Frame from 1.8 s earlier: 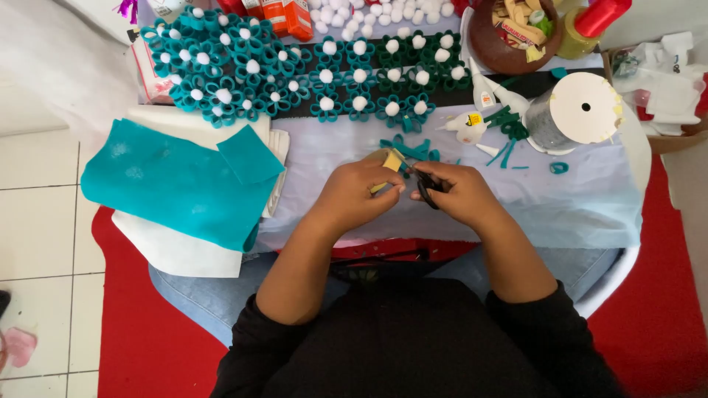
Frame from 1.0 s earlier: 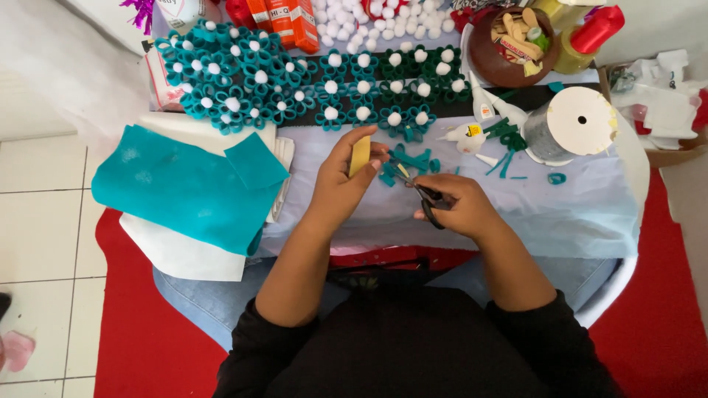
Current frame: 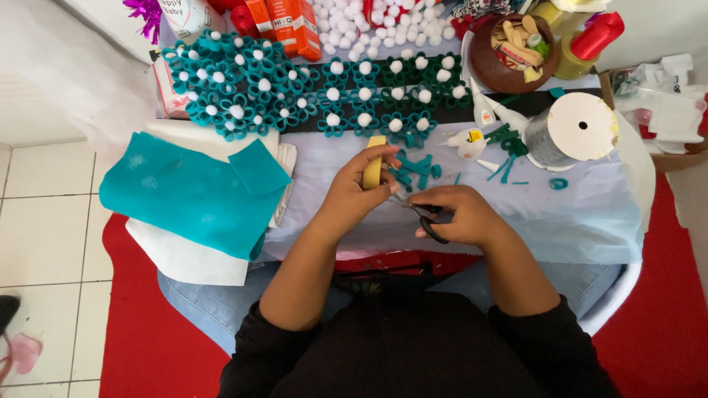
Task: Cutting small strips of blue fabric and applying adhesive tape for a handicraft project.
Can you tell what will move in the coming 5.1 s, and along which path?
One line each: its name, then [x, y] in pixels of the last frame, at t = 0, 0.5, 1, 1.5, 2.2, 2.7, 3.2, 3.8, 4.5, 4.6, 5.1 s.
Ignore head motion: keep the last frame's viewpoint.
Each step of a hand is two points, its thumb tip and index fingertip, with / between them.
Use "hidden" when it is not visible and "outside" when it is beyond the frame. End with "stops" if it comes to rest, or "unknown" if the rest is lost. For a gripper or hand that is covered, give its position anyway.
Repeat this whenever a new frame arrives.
yellow tape roll: [374, 163] [385, 170] [394, 175] [390, 176] [390, 177] [387, 176] [385, 175] [386, 173] [371, 166] [377, 167] [369, 169]
black-handled scissors: [421, 212] [441, 197] [428, 193] [425, 198] [424, 197] [422, 194] [419, 191] [419, 188] [426, 198] stops
left hand: [395, 187]/[396, 151] [396, 198]/[408, 191] [406, 208]/[407, 206] [408, 206]/[400, 210] [408, 204]/[399, 209] [407, 204]/[398, 209] [406, 205]/[391, 208] [406, 202]/[393, 208] [387, 170]/[387, 143] [392, 172]/[392, 140] [398, 175]/[389, 146]
right hand: [412, 234]/[407, 199] [423, 210]/[424, 178] [413, 213]/[419, 178] [413, 211]/[414, 177] [415, 210]/[414, 180] [415, 205]/[415, 177] [420, 200]/[416, 177] [421, 195]/[414, 175] [413, 215]/[418, 184] [413, 216]/[418, 185] [409, 217]/[411, 186]

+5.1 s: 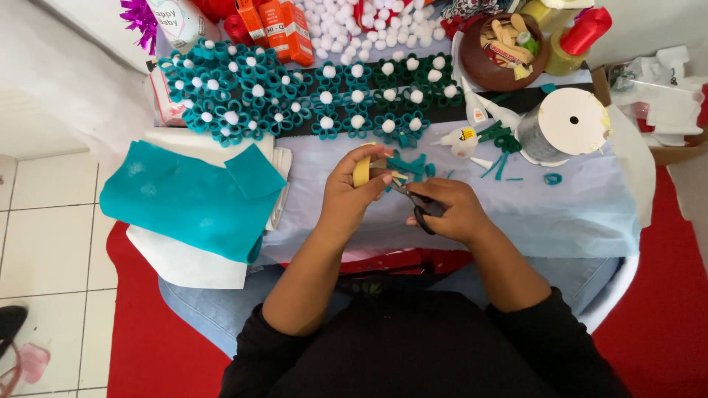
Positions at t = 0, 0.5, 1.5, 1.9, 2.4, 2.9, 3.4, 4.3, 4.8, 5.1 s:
yellow tape roll: [363, 170] [362, 168] [339, 202] [356, 204] [353, 196] [364, 205] [368, 209] [374, 207] stops
black-handled scissors: [417, 201] [416, 203] [439, 259] [424, 260] [409, 248] [411, 238] [413, 241] [413, 239] [411, 238] [410, 233]
small yellow tape strip: hidden hidden [372, 197] [390, 188] [391, 181] [401, 190] [400, 192] [402, 189] stops
left hand: [392, 175]/[382, 146] [391, 176]/[376, 149] [359, 204]/[351, 185] [376, 213]/[363, 178] [375, 210]/[351, 163] [385, 223]/[362, 176] [386, 226]/[365, 180] [393, 225]/[374, 182] [398, 224]/[382, 183] [402, 224]/[385, 183]
right hand: [405, 216]/[406, 186] [402, 221]/[401, 189] [420, 279]/[420, 236] [414, 280]/[408, 243] [397, 270]/[393, 232] [397, 253]/[394, 224] [398, 254]/[397, 230] [397, 251]/[399, 225] [393, 248]/[395, 222] [397, 243]/[398, 221]

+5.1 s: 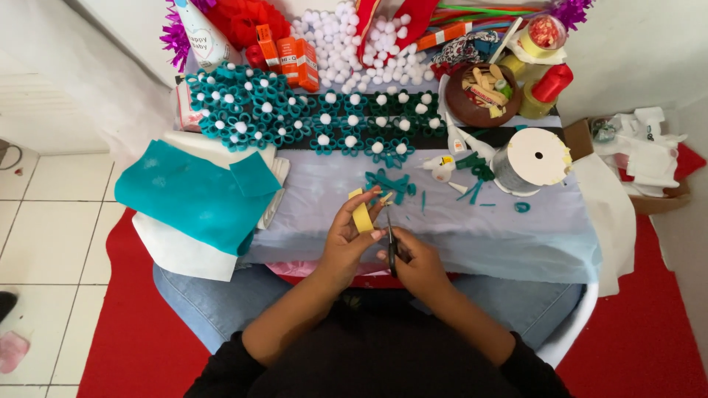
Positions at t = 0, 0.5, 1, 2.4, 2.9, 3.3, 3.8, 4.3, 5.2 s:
yellow tape roll: [362, 212] [363, 210] [370, 211] [376, 208] [371, 202] [369, 131] [359, 128] [365, 134] [378, 141]
black-handled scissors: [391, 243] [396, 239] [403, 237] [417, 234] [423, 237] [424, 226] [409, 151] [399, 157] [430, 142]
small yellow tape strip: [386, 197] [389, 198] hidden hidden [388, 227] [386, 169] [381, 158] [374, 168] [381, 176]
small yellow tape strip: hidden hidden hidden hidden hidden [398, 121] [382, 114] [387, 108] [403, 122]
left hand: [382, 232]/[371, 194] [384, 227]/[374, 191] [380, 219]/[373, 183] [388, 219]/[384, 184] [382, 211]/[378, 176] [379, 142]/[373, 100] [368, 144]/[352, 102] [369, 145]/[355, 95] [379, 154]/[375, 100]
right hand: [379, 252]/[381, 231] [383, 250]/[385, 229] [391, 247]/[397, 219] [437, 229]/[398, 232] [428, 245]/[402, 229] [407, 236]/[408, 209] [389, 164]/[402, 134] [390, 167]/[401, 145] [411, 151]/[428, 129]

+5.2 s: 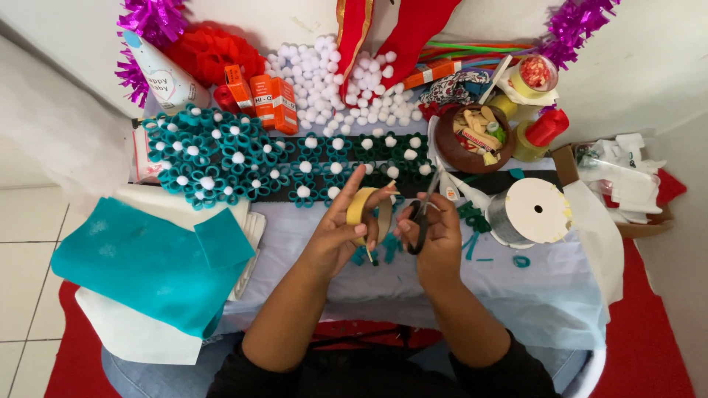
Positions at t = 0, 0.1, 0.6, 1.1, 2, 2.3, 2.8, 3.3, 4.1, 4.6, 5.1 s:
yellow tape roll: [365, 214] [370, 216] [373, 222] [373, 225] [373, 226] [373, 226] [372, 230] [360, 217] [342, 207] [340, 203] [342, 200]
black-handled scissors: [424, 210] [432, 207] [435, 208] [436, 210] [434, 220] [435, 220] [433, 222] [429, 230] [405, 232] stops
small yellow tape strip: [370, 255] [371, 262] [374, 267] [377, 267] [378, 267] [379, 266] [378, 268] [376, 254] [379, 227] [377, 219] [381, 209]
small yellow tape strip: [393, 192] [402, 198] [410, 209] [408, 211] [410, 214] [412, 214] [412, 215] [396, 202] [371, 182] [364, 175] [362, 170]
left hand: [368, 231]/[360, 166] [375, 240]/[375, 177] [381, 245]/[388, 191] [384, 248]/[392, 196] [386, 245]/[395, 198] [388, 246]/[397, 200] [389, 245]/[399, 199] [371, 225]/[376, 191] [366, 212]/[359, 185] [366, 206]/[350, 180] [356, 201]/[343, 174]
right hand: [403, 220]/[420, 195] [411, 215]/[433, 192] [412, 217]/[435, 196] [413, 218]/[438, 197] [414, 220]/[441, 203] [415, 216]/[441, 202] [415, 219]/[441, 206] [409, 232]/[430, 211] [383, 244]/[399, 210] [384, 239]/[399, 208] [386, 237]/[405, 205]

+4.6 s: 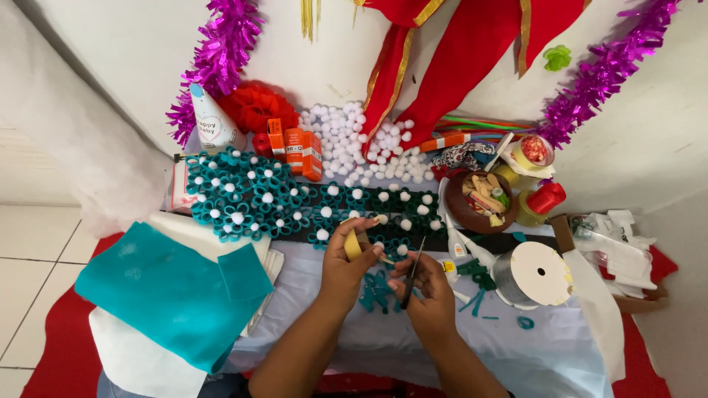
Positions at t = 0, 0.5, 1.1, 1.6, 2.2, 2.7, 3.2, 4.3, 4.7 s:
yellow tape roll: [355, 243] [356, 241] [367, 245] [337, 237] stops
black-handled scissors: [413, 273] [414, 272] [435, 265] [393, 280] [387, 281] [386, 280] [386, 279] stops
small yellow tape strip: [388, 261] [392, 252] [406, 254] [374, 237] [379, 236] [377, 236] [378, 236] [377, 233] hidden
small yellow tape strip: [379, 219] [378, 215] [398, 231] [352, 211] [358, 212] [359, 214] [363, 214] [367, 217] [364, 220]
left hand: [379, 248]/[367, 222] [369, 243]/[359, 217] [376, 255]/[377, 224] [362, 238]/[340, 215] [367, 236]/[347, 215] [369, 237]/[349, 215] [369, 236]/[351, 215] [363, 234]/[352, 215] [363, 236]/[349, 216]
right hand: [392, 281]/[408, 254] [394, 280]/[414, 251] [411, 271]/[439, 248] [373, 290]/[388, 263] [373, 292]/[383, 265] [370, 292]/[379, 264] [371, 291]/[380, 263] [382, 282]/[385, 259] [384, 284]/[382, 260]

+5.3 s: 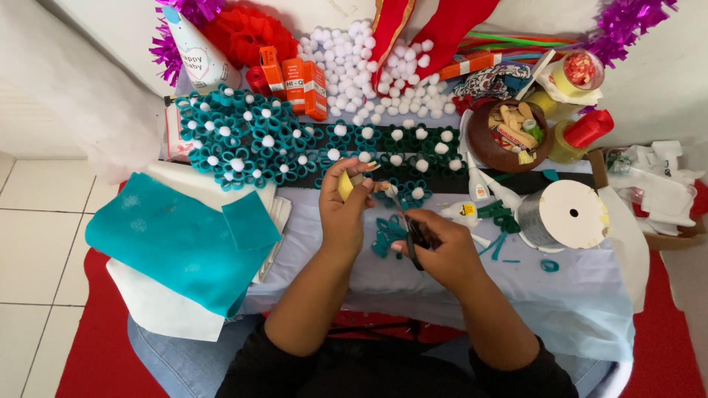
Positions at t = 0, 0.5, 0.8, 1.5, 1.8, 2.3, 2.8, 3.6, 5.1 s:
yellow tape roll: [347, 186] [372, 190] [371, 191] [368, 191] [371, 192] [371, 192] [371, 192] [364, 189] [349, 182]
black-handled scissors: [408, 228] [419, 224] [418, 222] [417, 218] [415, 219] [417, 216] [417, 216] [421, 212] [406, 223]
small yellow tape strip: [373, 166] [402, 174] [404, 174] [404, 174] [404, 173] [404, 172] [406, 173] [396, 171] [374, 155]
left hand: [367, 182]/[356, 162] [377, 190]/[369, 156] [377, 191]/[372, 156] [375, 191]/[368, 156] [375, 191]/[369, 156] [376, 192]/[372, 156] [379, 192]/[376, 157] [380, 190]/[373, 156] [374, 187]/[352, 152]
right hand: [395, 243]/[404, 213] [401, 239]/[410, 210] [400, 236]/[410, 207] [401, 230]/[414, 202] [397, 230]/[410, 202] [401, 227]/[415, 201] [400, 227]/[415, 201] [405, 221]/[422, 196] [414, 234]/[402, 207]

